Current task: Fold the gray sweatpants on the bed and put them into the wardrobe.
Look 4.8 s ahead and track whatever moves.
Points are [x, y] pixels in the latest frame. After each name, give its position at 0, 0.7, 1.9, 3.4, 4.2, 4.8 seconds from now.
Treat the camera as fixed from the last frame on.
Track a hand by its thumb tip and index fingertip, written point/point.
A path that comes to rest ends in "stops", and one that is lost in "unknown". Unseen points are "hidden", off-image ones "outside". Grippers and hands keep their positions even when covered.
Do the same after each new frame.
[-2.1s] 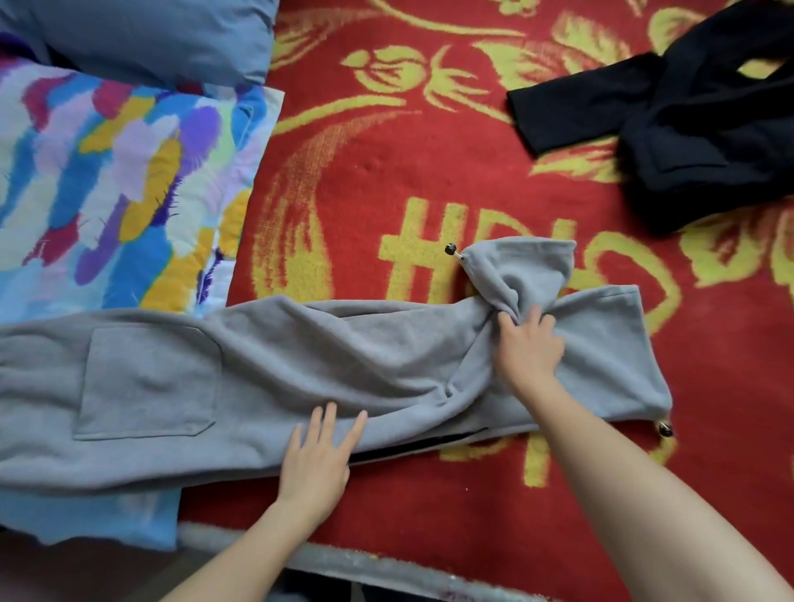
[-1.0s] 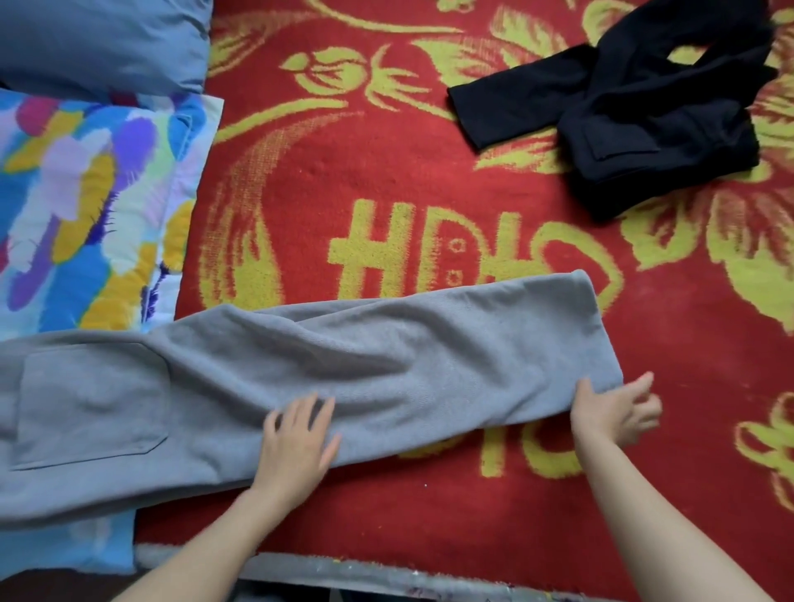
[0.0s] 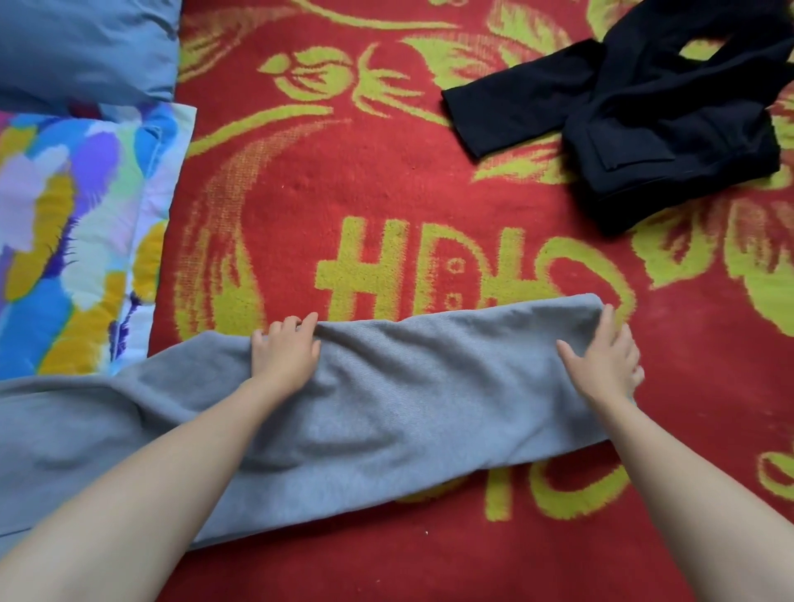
gray sweatpants: [316, 416] [325, 403] [239, 418] [143, 464] [119, 457] [78, 503]
left hand: [315, 334]/[309, 307] [294, 373]/[256, 332] [298, 340]/[357, 366] [313, 519]/[308, 487] [222, 553]/[200, 481] outside/[117, 561]
right hand: [558, 341]/[608, 310] [620, 361]/[631, 369] [365, 434]/[379, 379] [238, 542]/[262, 491] [312, 474]/[318, 468] outside/[114, 600]

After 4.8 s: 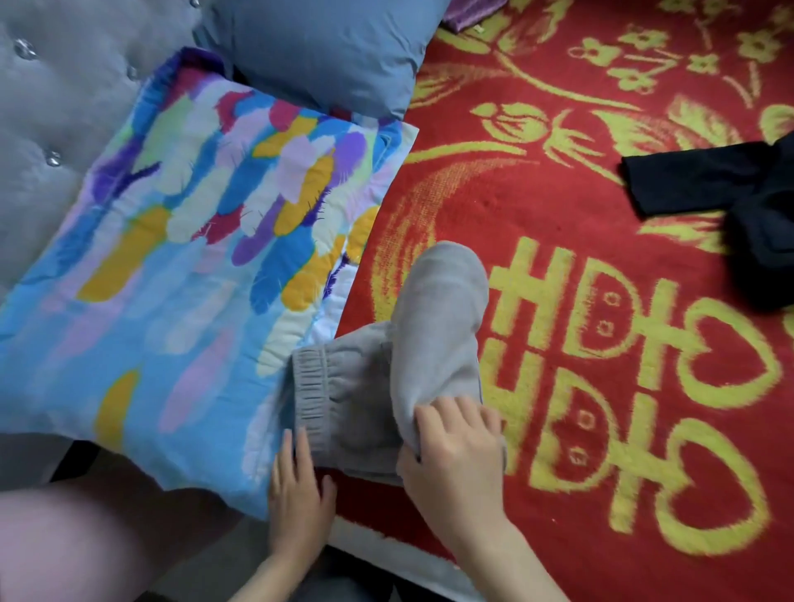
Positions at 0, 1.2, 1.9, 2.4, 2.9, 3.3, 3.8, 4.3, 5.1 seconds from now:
gray sweatpants: [403, 372] [369, 379] [363, 359] outside outside hidden hidden hidden outside
left hand: [332, 497]/[311, 453] [332, 520]/[363, 464] [319, 454]/[343, 386] outside/[251, 553] outside unknown
right hand: [417, 444]/[421, 446] [420, 438]/[391, 423] [401, 433]/[380, 390] [383, 520]/[331, 469] outside unknown

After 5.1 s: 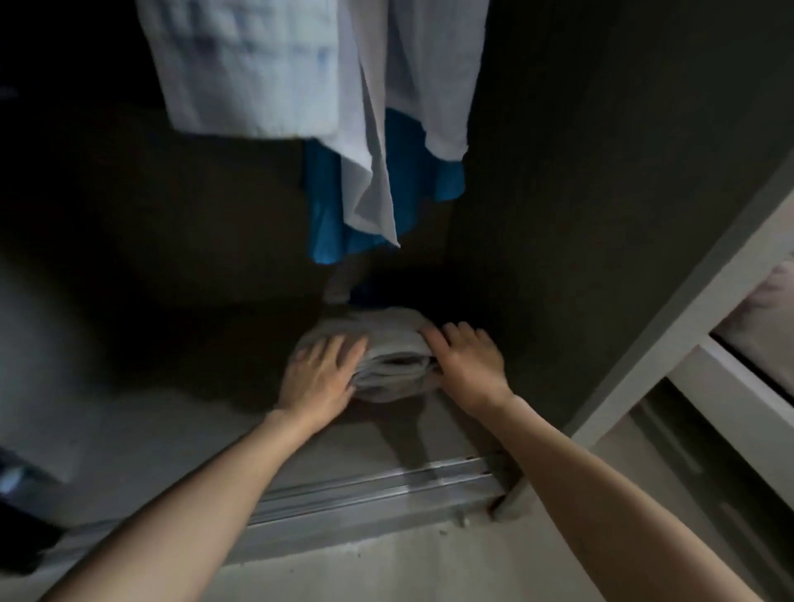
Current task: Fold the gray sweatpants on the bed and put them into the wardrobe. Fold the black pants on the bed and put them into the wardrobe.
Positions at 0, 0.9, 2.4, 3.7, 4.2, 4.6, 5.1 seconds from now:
gray sweatpants: [388, 350] [427, 374] outside hidden hidden hidden hidden
left hand: [342, 413]/[354, 351] [405, 440]/[391, 399] outside unknown
right hand: [434, 366]/[425, 327] [472, 419]/[446, 393] unknown

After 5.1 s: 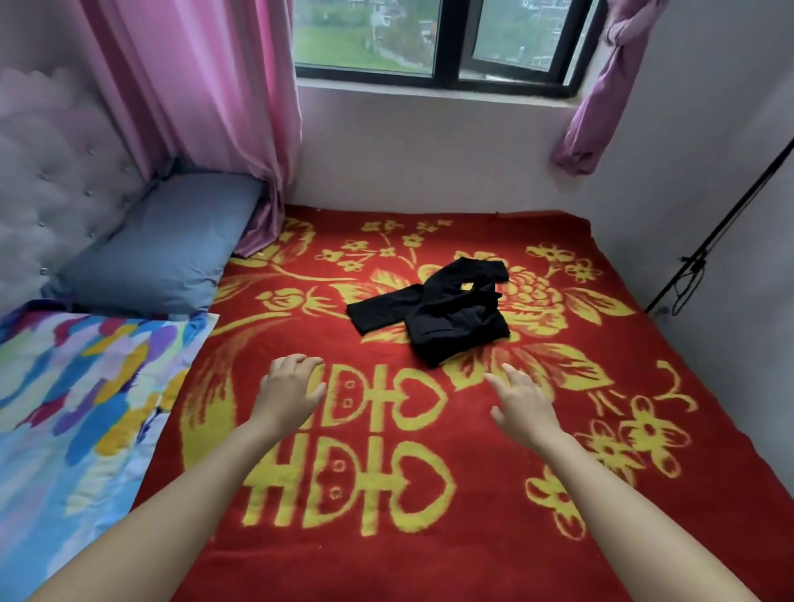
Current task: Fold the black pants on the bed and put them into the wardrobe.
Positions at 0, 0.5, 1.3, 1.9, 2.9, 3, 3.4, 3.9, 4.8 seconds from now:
black pants: [447, 310] [447, 310] [450, 310] [447, 333] [406, 396] [407, 395] [392, 365] [374, 353] [403, 347]
left hand: [324, 378]/[319, 355] [370, 353]/[358, 336] [356, 364]/[347, 349] [427, 408]/[408, 383] [389, 332]/[389, 331] [390, 318]/[392, 318] [337, 272]/[342, 274] [259, 314]/[259, 333] [348, 394]/[311, 335]
right hand: [494, 402]/[485, 367] [475, 369]/[469, 349] [449, 353]/[444, 346] [461, 396]/[452, 391] [412, 427]/[438, 412] [407, 435]/[440, 409] [464, 461]/[457, 457] [518, 273]/[514, 264] [477, 223]/[487, 214]

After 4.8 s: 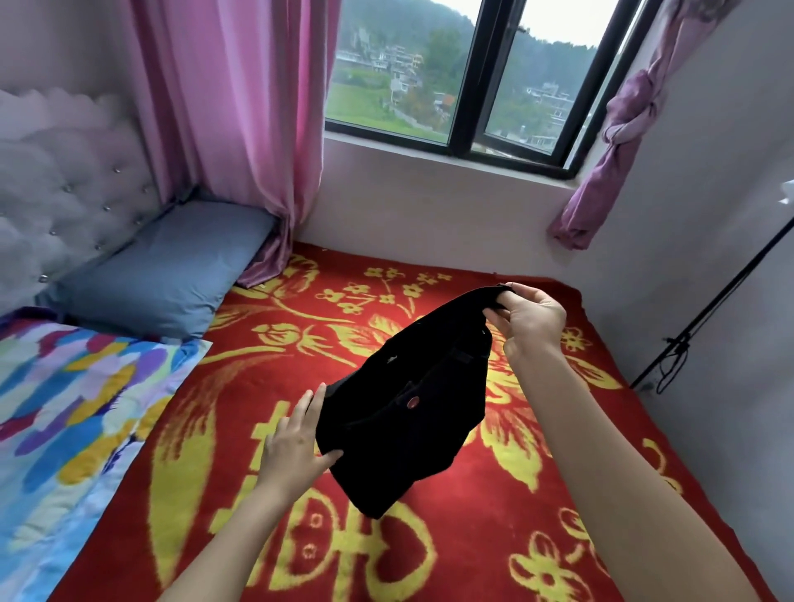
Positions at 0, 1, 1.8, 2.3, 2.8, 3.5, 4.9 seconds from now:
black pants: [407, 403] [523, 342] [308, 482] [106, 508] [126, 487] [174, 478] [170, 464]
left hand: [346, 446]/[317, 380] [458, 321]/[455, 330] [151, 516]/[146, 530] outside [95, 499]/[74, 491] [257, 474]/[259, 450] [254, 513]/[241, 508]
right hand: [493, 294]/[504, 288] [683, 157]/[710, 142] [316, 333]/[304, 332] [155, 374]/[165, 366] [288, 430]/[297, 423] [349, 467]/[349, 436] [364, 440]/[376, 439]

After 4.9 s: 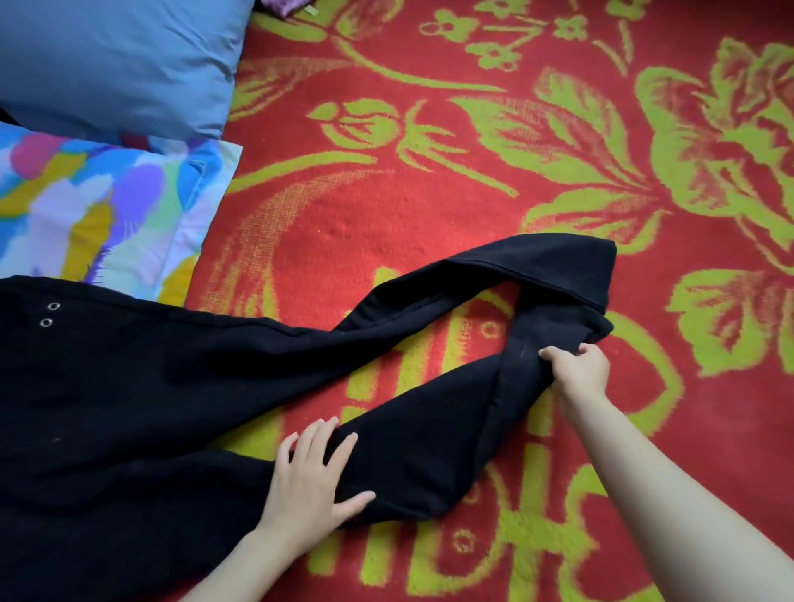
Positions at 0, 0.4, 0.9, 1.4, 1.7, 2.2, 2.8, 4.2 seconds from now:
black pants: [211, 403] [194, 421] [205, 428] [227, 465] [249, 435] [247, 453] [209, 446] [241, 408]
left hand: [367, 495]/[344, 457] [308, 495]/[316, 484] [323, 493]/[310, 450] [335, 471]/[335, 467] [366, 473]/[346, 412] [313, 583]/[307, 535] [309, 455]/[310, 416] [344, 413]/[344, 394]
right hand: [542, 350]/[560, 346] [639, 432]/[671, 429] [632, 446]/[674, 429] outside [756, 537]/[775, 539] [710, 548]/[732, 551] [556, 359]/[569, 342] [557, 451]/[558, 391]

